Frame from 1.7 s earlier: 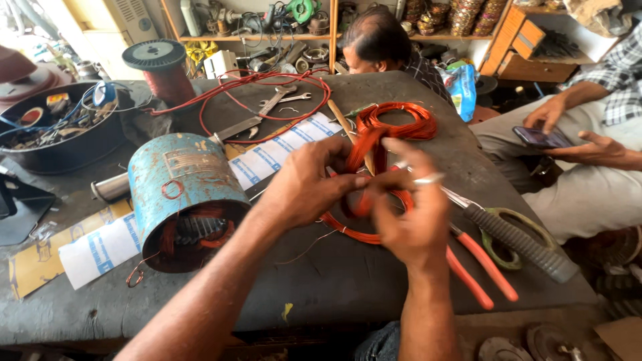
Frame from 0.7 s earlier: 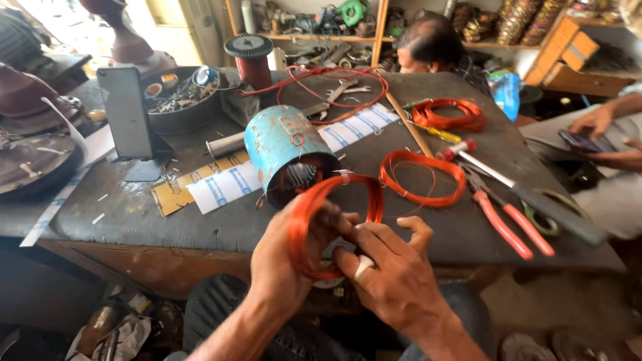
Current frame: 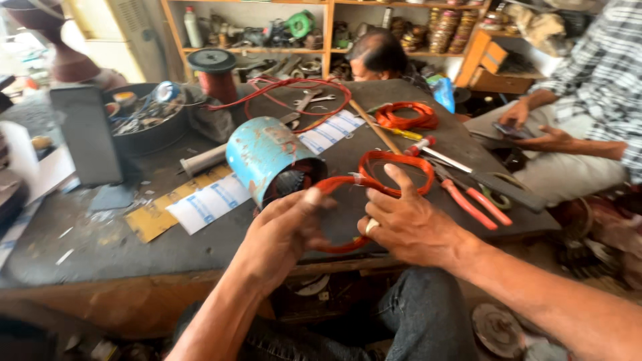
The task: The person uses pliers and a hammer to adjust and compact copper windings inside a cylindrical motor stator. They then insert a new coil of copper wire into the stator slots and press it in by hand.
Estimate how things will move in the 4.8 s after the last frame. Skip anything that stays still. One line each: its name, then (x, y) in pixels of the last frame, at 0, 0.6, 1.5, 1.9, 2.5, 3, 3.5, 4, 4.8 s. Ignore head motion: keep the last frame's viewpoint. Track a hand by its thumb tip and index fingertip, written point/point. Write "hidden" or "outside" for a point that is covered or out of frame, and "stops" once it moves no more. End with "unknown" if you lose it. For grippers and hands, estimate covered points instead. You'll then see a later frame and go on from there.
coil of orange copper wire: (339, 213) (317, 214) (332, 207) (344, 203) (357, 198) (355, 193) (350, 188) (346, 202) (321, 203)
left hand: (305, 192)/(324, 213) (259, 189)/(276, 210) (319, 171)/(317, 184) (328, 164)/(322, 172) (350, 171)/(341, 176) (308, 154)/(341, 164) (321, 143)/(337, 157) (298, 164)/(306, 188) (297, 182)/(308, 209)
right hand: (373, 236)/(363, 229) (391, 206)/(373, 206) (332, 235)/(371, 172) (336, 224)/(377, 176) (359, 199)/(380, 186) (357, 201)/(377, 185) (365, 202)/(376, 184) (352, 221)/(368, 182) (333, 212)/(330, 189)

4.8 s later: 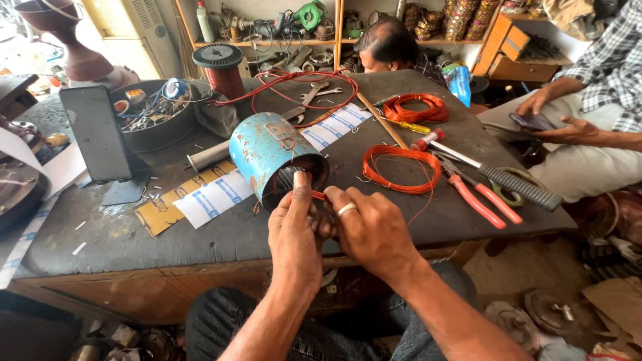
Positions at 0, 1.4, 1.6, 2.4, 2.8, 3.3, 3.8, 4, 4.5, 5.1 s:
coil of orange copper wire: (321, 201) (324, 202) (305, 211) (319, 207) (311, 219) (301, 194) (295, 174) (295, 180) (301, 169) (299, 163)
left hand: (297, 179)/(308, 207) (291, 166)/(285, 187) (267, 175)/(265, 197) (277, 173)/(278, 191) (270, 182)/(266, 203) (256, 164)/(259, 180) (260, 153)/(263, 172) (263, 153)/(260, 169) (276, 140)/(273, 157) (271, 131)/(268, 152)
right hand: (334, 211)/(331, 186) (363, 209)/(368, 201) (411, 191)/(404, 193) (363, 239)/(349, 216) (376, 208)/(341, 184) (361, 180)/(328, 192) (304, 211)/(300, 186) (317, 208)/(302, 183) (313, 200)/(300, 171) (328, 184)/(329, 161)

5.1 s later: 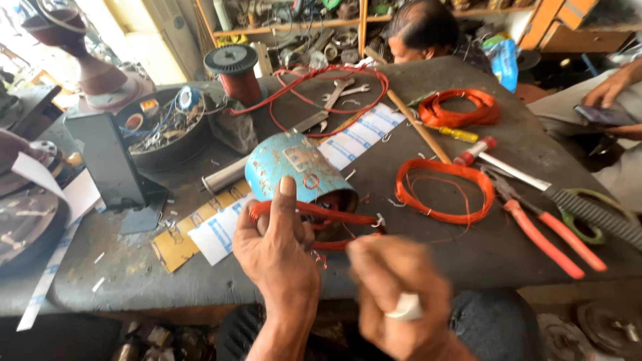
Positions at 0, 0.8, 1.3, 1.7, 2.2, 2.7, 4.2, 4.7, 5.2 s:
coil of orange copper wire: (317, 222) (341, 226) (357, 228) (355, 222) (333, 229) (322, 231) (363, 226) (397, 225) (386, 214)
blue cylindrical motor stator: (299, 178) (299, 178) (299, 178) (299, 178) (299, 178) (299, 178) (299, 178) (310, 189) (299, 189)
left hand: (282, 183)/(279, 209) (298, 180)/(297, 202) (316, 180)/(311, 209) (324, 186)/(324, 205) (297, 194)/(296, 223) (276, 197)/(272, 229) (274, 186)/(268, 185) (319, 144)/(305, 130) (282, 135)/(273, 155)
right hand: (355, 252)/(356, 230) (379, 237)/(379, 224) (386, 235)/(401, 196) (397, 230)/(384, 191) (341, 275)/(339, 241) (330, 268)/(316, 237) (366, 252)/(363, 240) (394, 253)/(391, 243) (394, 237)/(389, 226)

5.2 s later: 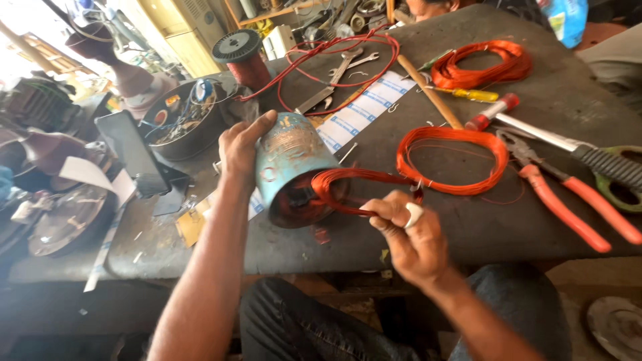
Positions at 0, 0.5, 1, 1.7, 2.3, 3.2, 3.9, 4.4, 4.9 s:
coil of orange copper wire: (365, 192) (368, 184) (355, 185) (350, 192) (349, 182) (338, 181) (326, 191) (330, 193) (327, 198)
blue cylindrical motor stator: (298, 168) (300, 172) (281, 185) (271, 186) (263, 193) (258, 205) (269, 197) (265, 193) (251, 206)
left hand: (270, 115)/(266, 136) (255, 123)/(257, 146) (227, 155)/(232, 175) (217, 170)/(252, 165) (203, 202)/(235, 188) (202, 207)/(225, 196) (217, 191)/(247, 182) (208, 171)/(235, 166) (215, 200)/(221, 189)
right hand: (374, 216)/(367, 204) (387, 209)/(370, 198) (335, 212)/(332, 202) (333, 223)/(324, 200) (333, 212)/(322, 196) (338, 200)/(331, 192) (334, 214)/(322, 200) (333, 221)/(319, 202) (330, 225)/(320, 205)

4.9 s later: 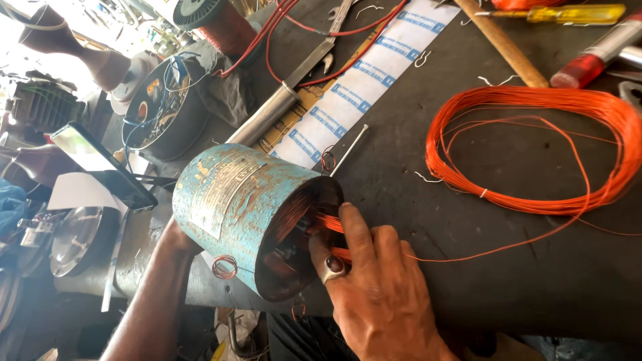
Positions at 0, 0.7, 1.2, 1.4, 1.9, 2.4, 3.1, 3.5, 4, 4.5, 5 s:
coil of orange copper wire: (331, 229) (334, 227) (332, 225) (326, 227) (311, 217) (313, 216) (316, 223) (313, 230) (318, 227) (309, 219) (309, 221)
blue cylindrical motor stator: (258, 220) (252, 229) (247, 231) (246, 228) (243, 217) (247, 216) (250, 224) (237, 224) (236, 229) (240, 224) (241, 226)
left hand: (219, 216)/(225, 201) (216, 232)/(220, 204) (218, 239)/(213, 197) (220, 232)/(207, 195) (203, 216)/(207, 191) (223, 226)/(215, 189) (232, 236)/(229, 204) (224, 239)/(220, 206) (219, 237)/(212, 204) stops
right hand: (340, 270)/(323, 241) (330, 258)/(326, 238) (338, 264)/(325, 239) (336, 269)/(317, 239) (316, 258)/(305, 234) (323, 257)/(302, 231) (328, 262)/(311, 238) (323, 265)/(318, 248) (325, 268)/(319, 249) (315, 258)/(312, 249) (314, 259)/(311, 254)

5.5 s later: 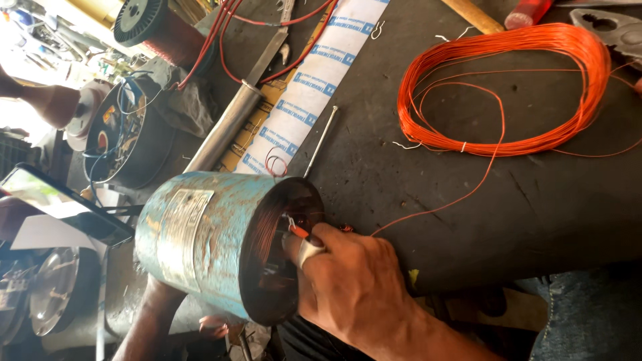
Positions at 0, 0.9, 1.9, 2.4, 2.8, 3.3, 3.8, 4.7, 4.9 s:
coil of orange copper wire: (299, 232) (304, 224) (308, 224) (298, 222) (293, 221) (302, 220) (316, 224) (326, 229) (322, 217)
blue cylindrical motor stator: (229, 246) (231, 238) (233, 237) (233, 233) (228, 232) (227, 230) (233, 234) (252, 232) (265, 221)
left hand: (212, 254)/(196, 222) (216, 253)/(201, 220) (218, 252)/(202, 220) (212, 246)/(194, 217) (211, 255)/(193, 217) (203, 247)/(199, 224) (216, 250)/(201, 220) (230, 252)/(222, 225) (232, 246)/(223, 222)
right hand: (306, 262)/(295, 245) (311, 247)/(299, 231) (320, 263)/(299, 241) (311, 262)/(299, 244) (311, 267)/(306, 254) (314, 263)/(313, 255) (318, 266)/(307, 252) (336, 266)/(320, 256) (336, 259)/(319, 245)

